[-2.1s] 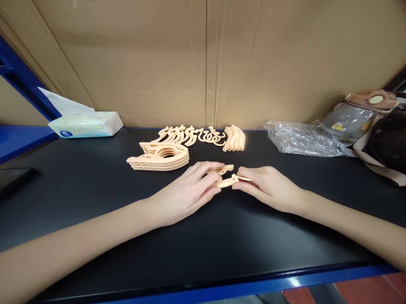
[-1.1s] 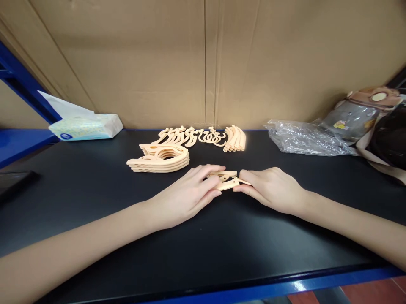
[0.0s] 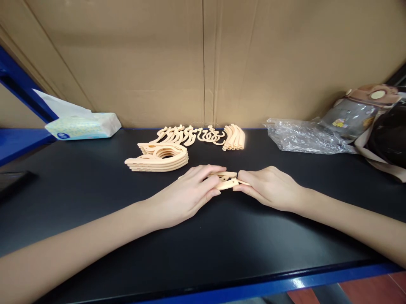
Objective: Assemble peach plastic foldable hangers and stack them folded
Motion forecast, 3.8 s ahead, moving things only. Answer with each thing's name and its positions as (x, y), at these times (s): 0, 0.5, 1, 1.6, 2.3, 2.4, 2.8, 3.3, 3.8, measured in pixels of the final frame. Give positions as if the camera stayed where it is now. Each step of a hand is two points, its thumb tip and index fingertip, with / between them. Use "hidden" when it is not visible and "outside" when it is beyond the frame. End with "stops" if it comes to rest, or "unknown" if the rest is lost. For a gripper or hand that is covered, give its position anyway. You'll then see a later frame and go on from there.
peach plastic foldable hanger: (225, 181) (225, 180) (226, 179) (225, 182) (225, 183) (225, 183) (226, 184) (226, 185) (221, 190)
left hand: (217, 191)/(222, 192) (218, 191)/(222, 192) (218, 192)/(222, 190) (218, 192)/(219, 194) (218, 193)/(221, 194) (218, 193)/(221, 194) (219, 193)/(222, 193) (218, 195)/(222, 193) (207, 180)/(222, 176)
right hand: (235, 187)/(244, 188) (236, 187)/(245, 188) (233, 187)/(252, 190) (235, 188)/(244, 187) (236, 189)/(247, 186) (235, 190)/(246, 186) (236, 189)/(247, 187) (236, 190)/(247, 190) (240, 197)/(246, 195)

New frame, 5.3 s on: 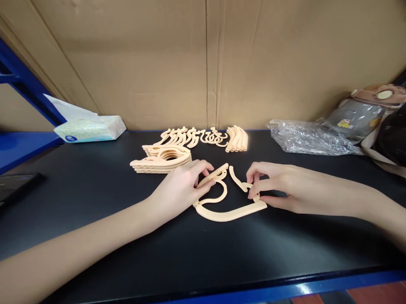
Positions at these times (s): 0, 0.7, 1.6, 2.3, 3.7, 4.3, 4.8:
peach plastic foldable hanger: (225, 196) (224, 203) (219, 196) (227, 200) (232, 196) (231, 197) (227, 184)
left hand: (214, 182)/(213, 174) (211, 177)/(211, 176) (215, 184)/(215, 181) (212, 182)/(221, 182) (225, 204)/(226, 194) (226, 213)/(221, 198) (223, 199)/(223, 177)
right hand: (263, 198)/(259, 207) (254, 234)/(249, 220) (250, 195)/(238, 202) (253, 186)/(233, 195) (245, 206)/(233, 198) (244, 206)/(229, 195) (244, 180)/(244, 177)

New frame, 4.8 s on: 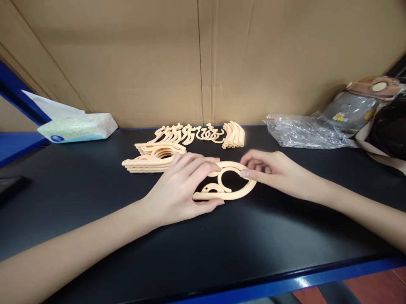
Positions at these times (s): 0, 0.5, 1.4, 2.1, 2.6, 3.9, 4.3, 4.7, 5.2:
peach plastic foldable hanger: (223, 181) (221, 176) (218, 181) (152, 139) (157, 148) stops
left hand: (219, 196)/(219, 174) (218, 191)/(215, 165) (222, 200)/(223, 164) (158, 150)/(161, 126) (165, 157)/(171, 138) (140, 164)/(145, 129) (138, 163)/(145, 129) stops
right hand: (240, 176)/(241, 173) (241, 173)/(251, 182) (235, 180)/(239, 189) (245, 150)/(236, 171) (242, 155)/(236, 174) (241, 161)/(237, 178) stops

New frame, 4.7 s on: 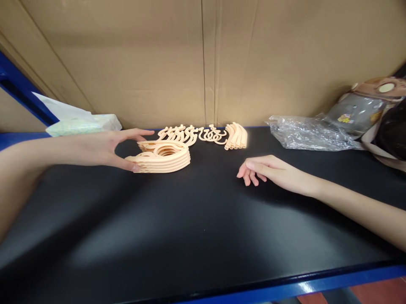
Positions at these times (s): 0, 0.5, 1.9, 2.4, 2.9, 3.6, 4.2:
left hand: (141, 163)/(149, 130) (142, 162)/(151, 132) (218, 202)/(227, 181) stops
right hand: (245, 163)/(240, 180) (245, 163)/(240, 180) (246, 138)/(247, 143) (229, 127)/(241, 125) (233, 126)/(240, 128) (235, 128)/(240, 123) (237, 123)/(242, 121)

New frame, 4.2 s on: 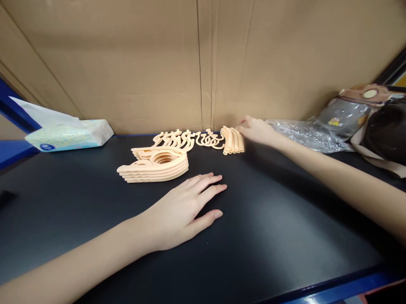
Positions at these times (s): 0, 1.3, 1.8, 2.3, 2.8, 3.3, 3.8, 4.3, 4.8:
pair of curved peach hanger arms: (240, 140) (247, 137) (245, 140) (245, 140) (245, 140) (245, 141) (249, 132) (233, 187) (231, 202)
left hand: (219, 213)/(228, 190) (220, 213)/(229, 190) (220, 213)/(229, 190) (220, 213)/(228, 189) (220, 213)/(228, 190) (220, 212)/(229, 189) (219, 213)/(228, 190) (219, 200)/(219, 175) (217, 213)/(217, 202)
right hand: (236, 128)/(240, 125) (246, 137)/(243, 130) (244, 140)/(246, 142) (251, 137)/(241, 139) (244, 136)/(246, 141) (238, 135)/(241, 137) (242, 129)/(245, 124) (237, 194)/(225, 193) (236, 210)/(229, 200)

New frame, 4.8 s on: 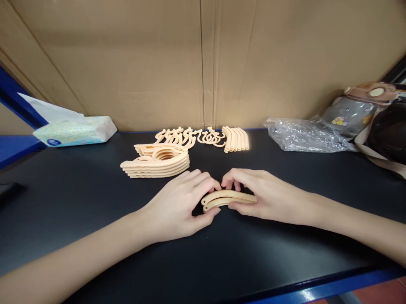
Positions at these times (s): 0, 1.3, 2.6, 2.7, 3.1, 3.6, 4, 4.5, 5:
pair of curved peach hanger arms: (230, 198) (240, 207) stops
peach plastic hanger hook: (219, 141) (218, 142) (214, 163) (214, 168) (210, 181) (211, 182) (213, 180) stops
left hand: (216, 208)/(216, 198) (208, 189)/(217, 176) (209, 190)/(211, 167) (209, 190)/(212, 166) (203, 188)/(213, 173) (204, 189)/(214, 175) (206, 175)/(212, 157) unknown
right hand: (234, 206)/(227, 196) (219, 144)/(218, 145) (218, 173)/(219, 171) (218, 180)/(220, 178) (212, 196)/(216, 191) (213, 195)/(216, 191) (215, 175)/(221, 181) stops

